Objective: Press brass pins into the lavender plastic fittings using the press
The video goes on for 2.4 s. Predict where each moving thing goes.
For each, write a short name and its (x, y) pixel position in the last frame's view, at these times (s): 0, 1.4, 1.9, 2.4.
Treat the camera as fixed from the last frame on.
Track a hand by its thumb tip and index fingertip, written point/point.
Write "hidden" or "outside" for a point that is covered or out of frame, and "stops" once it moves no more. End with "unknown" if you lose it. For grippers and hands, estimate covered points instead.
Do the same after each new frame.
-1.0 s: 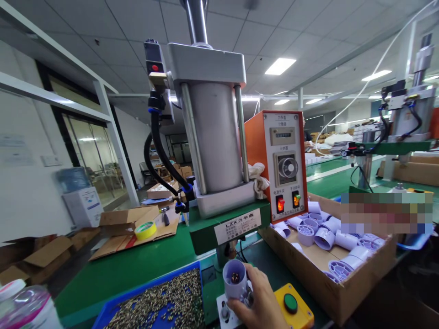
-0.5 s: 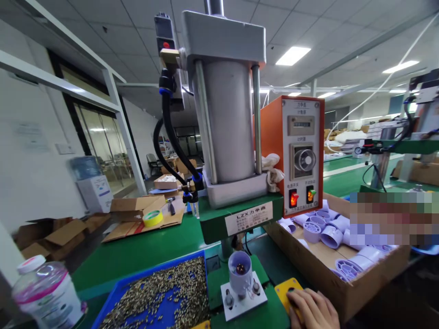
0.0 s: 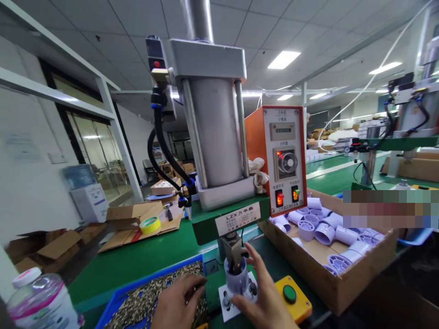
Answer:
right hand: (242, 296)/(249, 252) (280, 298)/(276, 286) unknown

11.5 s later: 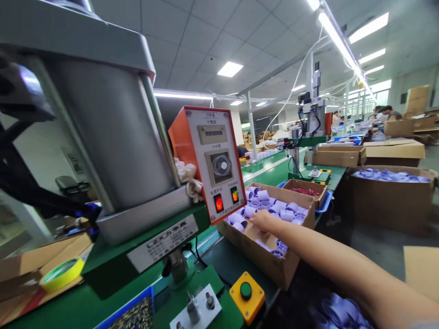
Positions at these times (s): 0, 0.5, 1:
lavender plastic fitting: hidden (251, 229) (184, 306)

